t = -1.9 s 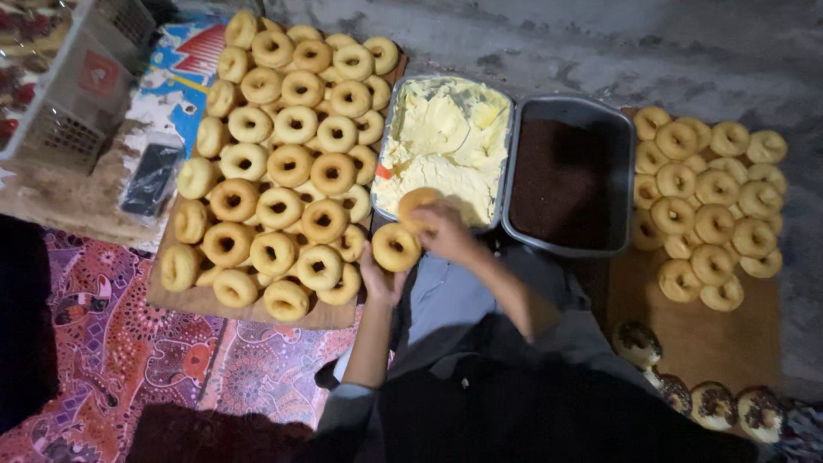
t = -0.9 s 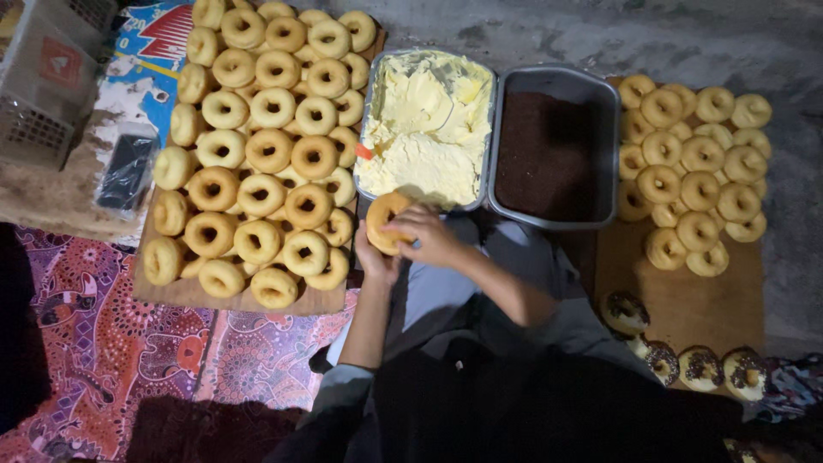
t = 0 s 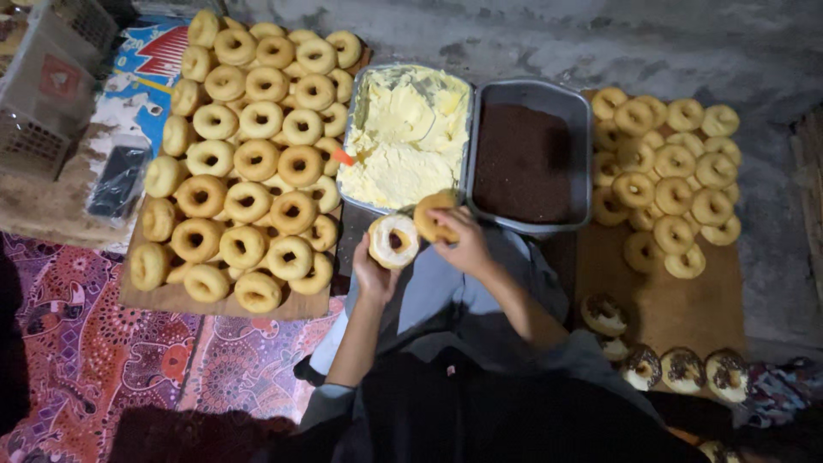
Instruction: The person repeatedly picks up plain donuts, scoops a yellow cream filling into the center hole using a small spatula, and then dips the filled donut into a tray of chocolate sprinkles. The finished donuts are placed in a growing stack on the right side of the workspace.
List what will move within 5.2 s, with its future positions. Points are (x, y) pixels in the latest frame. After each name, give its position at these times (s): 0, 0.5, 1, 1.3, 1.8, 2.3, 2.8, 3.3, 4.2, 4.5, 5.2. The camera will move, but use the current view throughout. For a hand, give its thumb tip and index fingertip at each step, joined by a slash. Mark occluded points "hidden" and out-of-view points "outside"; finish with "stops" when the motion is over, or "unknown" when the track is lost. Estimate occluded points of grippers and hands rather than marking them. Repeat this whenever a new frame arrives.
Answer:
golden ring donut: (437, 216) (426, 233) (452, 218) (501, 200) (557, 226) (618, 291) (603, 298) stops
golden ring donut: (393, 240) (404, 230) (410, 236) (446, 265) (439, 266) (440, 262) (476, 286) (503, 197) (627, 272) (604, 272) (599, 269)
left hand: (364, 230)/(390, 217) (393, 232)/(413, 217) (388, 225)/(411, 216) (424, 247)/(446, 244) (421, 250)/(445, 246) (426, 244)/(448, 239) (471, 252)/(491, 260) (442, 242)/(460, 239) (446, 233)/(467, 231) stops
right hand: (428, 245)/(420, 219) (434, 253)/(436, 222) (470, 241)/(459, 216) (508, 199)/(507, 183) (592, 229)/(581, 216) (638, 289)/(642, 284) (551, 279)/(542, 265) (513, 189)/(518, 178) (661, 270)/(660, 265) (629, 267)/(655, 264) (601, 279)/(652, 253)

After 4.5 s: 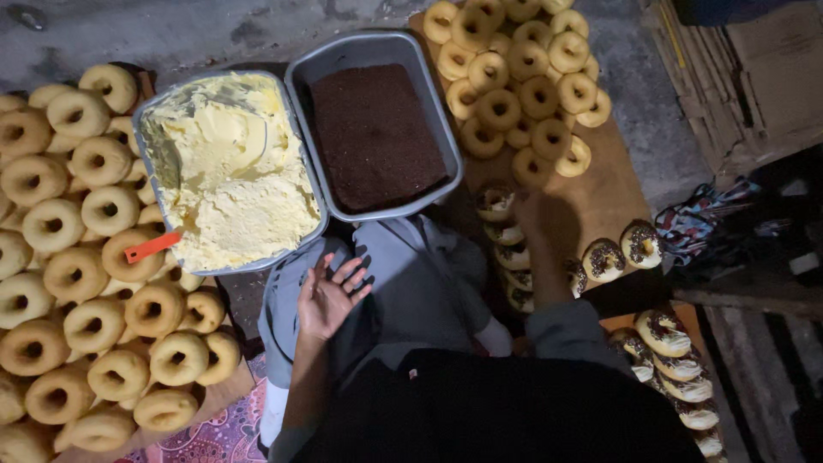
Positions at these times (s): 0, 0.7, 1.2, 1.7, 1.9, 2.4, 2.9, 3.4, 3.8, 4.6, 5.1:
golden ring donut: (550, 139) (550, 139) (550, 139) (540, 156) (529, 159) (359, 233) (227, 230) (226, 250) (238, 242) (254, 291) (332, 213)
golden ring donut: (532, 167) (532, 167) (532, 167) (532, 167) (526, 168) (326, 270) (224, 308) (229, 298) (232, 298) (257, 303) (290, 273)
left hand: (308, 270)/(329, 255) (310, 267)/(333, 254) (309, 267)/(332, 252) (308, 260)/(330, 245) (308, 261)/(330, 248) (294, 278)/(315, 256) (173, 340)/(196, 307) (178, 326)/(200, 295) (181, 327)/(200, 297) (219, 305)/(240, 281) (250, 287)/(270, 263)
right hand: (510, 195)/(532, 180) (487, 226)/(521, 180) (512, 184)/(544, 158) (539, 169)/(562, 156) (530, 172)/(548, 160) (348, 246)/(351, 223) (214, 274)/(193, 260) (219, 296)/(197, 282) (224, 290)/(204, 278) (268, 321)/(238, 307) (339, 239)/(322, 214)

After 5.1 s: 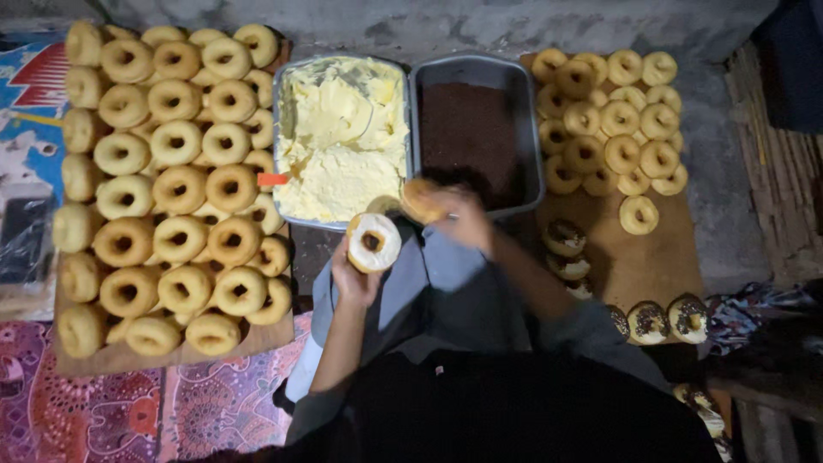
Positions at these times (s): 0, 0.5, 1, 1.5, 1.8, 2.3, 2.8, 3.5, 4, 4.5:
golden ring donut: (423, 201) (465, 180) (628, 276) (612, 309) stops
golden ring donut: (373, 242) (416, 266) (415, 257) (413, 262) (425, 275) (459, 265) stops
left hand: (345, 239)/(367, 224) (391, 257)/(410, 250) (389, 249)/(411, 240) (385, 254)/(407, 244) (401, 266)/(427, 260) (354, 249)/(359, 252) (357, 249)/(344, 235) (352, 240)/(348, 231) (345, 250)/(337, 236) (329, 244)/(311, 235)
right hand: (433, 221)/(428, 194) (469, 188)/(464, 174) (642, 292)/(645, 281) (625, 312)/(638, 305) (612, 290)/(624, 281) (492, 256)/(470, 255) stops

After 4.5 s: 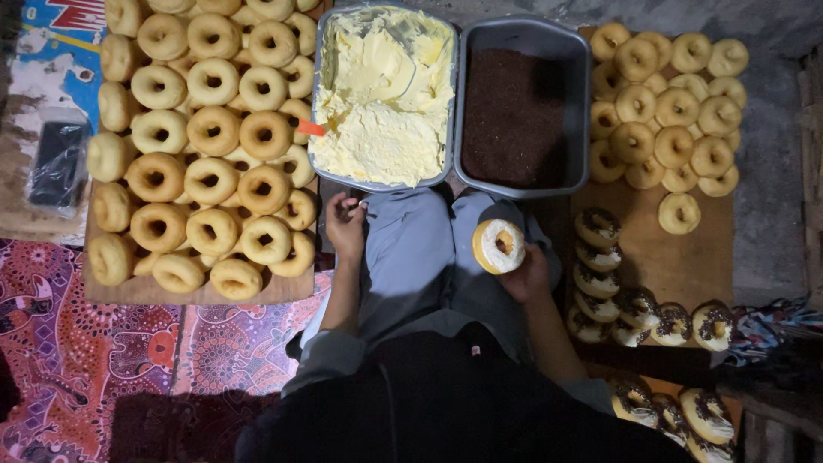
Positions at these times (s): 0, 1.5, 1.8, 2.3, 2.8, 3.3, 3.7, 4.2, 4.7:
golden ring donut: (499, 246) (532, 152) (499, 160) (634, 226) (656, 275) (639, 282) stops
golden ring donut: (631, 141) (631, 141) (631, 141) (631, 141) (631, 141) (631, 141) (631, 141) (607, 158) (404, 200)
pale ring donut: (679, 213) (679, 213) (679, 213) (679, 213) (679, 213) (679, 213) (661, 155) (578, 168) (384, 218)
left hand: (363, 206)/(345, 195) (443, 236)/(423, 209) (452, 224)/(418, 191) (454, 221)/(420, 187) (456, 218)/(422, 186) (455, 218)/(420, 185) (450, 216)/(413, 185) (469, 213)/(447, 193) (371, 207)/(378, 198)
right hand: (526, 242)/(505, 232) (550, 157)/(542, 144) (500, 163)/(500, 150) (670, 229)/(658, 218) (687, 269)/(690, 271) (723, 236)/(727, 240) (690, 154)/(696, 153) (615, 164)/(622, 152) (418, 214)/(419, 197)

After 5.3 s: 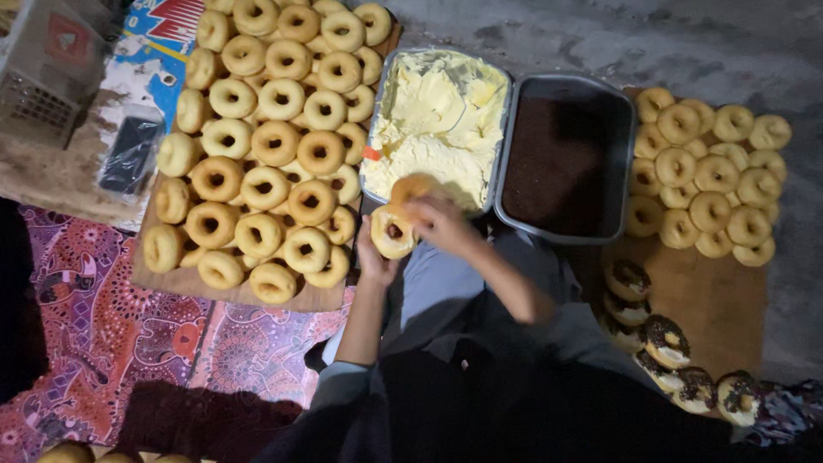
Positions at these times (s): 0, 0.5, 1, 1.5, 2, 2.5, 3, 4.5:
golden ring donut: (414, 194) (441, 177) (429, 218) (464, 219) (463, 242) (534, 200) (574, 214) (673, 327)
pale ring donut: (392, 231) (400, 237) (403, 239) (421, 243) (442, 244) (461, 245) (470, 258) (568, 201)
left hand: (363, 219)/(390, 211) (377, 228)/(399, 217) (382, 222)/(410, 215) (397, 223)/(430, 219) (440, 231)/(465, 222) (449, 231)/(470, 224) (457, 239)/(485, 237) (487, 236)/(503, 240)
right hand: (420, 221)/(413, 204) (423, 208)/(419, 191) (436, 246)/(433, 221) (464, 254)/(461, 229) (484, 268)/(477, 245) (547, 215)/(546, 193) (590, 217)/(587, 201) (578, 194)/(572, 186)

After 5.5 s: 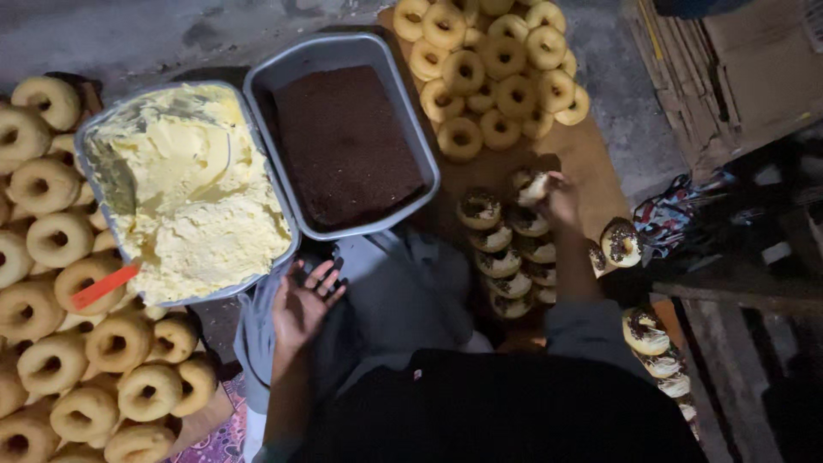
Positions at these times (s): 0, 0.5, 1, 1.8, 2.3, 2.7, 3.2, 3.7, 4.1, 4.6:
pale ring donut: (530, 188) (506, 197) stops
golden ring donut: (516, 96) (516, 96) (548, 93) (316, 236) (176, 279) (181, 272) (174, 355) (251, 277) (262, 350) (265, 382)
golden ring donut: (556, 90) (556, 90) (479, 143) (287, 277) (186, 347) (188, 343) (185, 373) (182, 416) (181, 451) (199, 441)
left hand: (281, 279)/(300, 263) (282, 273)/(301, 256) (282, 272)/(302, 255) (264, 287)/(284, 262) (140, 372)/(164, 333) (140, 369)/(168, 329) (136, 367)/(165, 331) (108, 425)/(165, 380) (108, 449)/(186, 386) (125, 436)/(187, 362)
right hand: (546, 180)/(543, 174) (544, 130)/(549, 123) (514, 88)/(519, 82) (307, 254)/(304, 228) (183, 320)/(160, 311) (185, 318)/(162, 307) (203, 364)/(174, 363) (280, 257)/(244, 262) (289, 325)/(240, 337) (282, 361)/(244, 367)

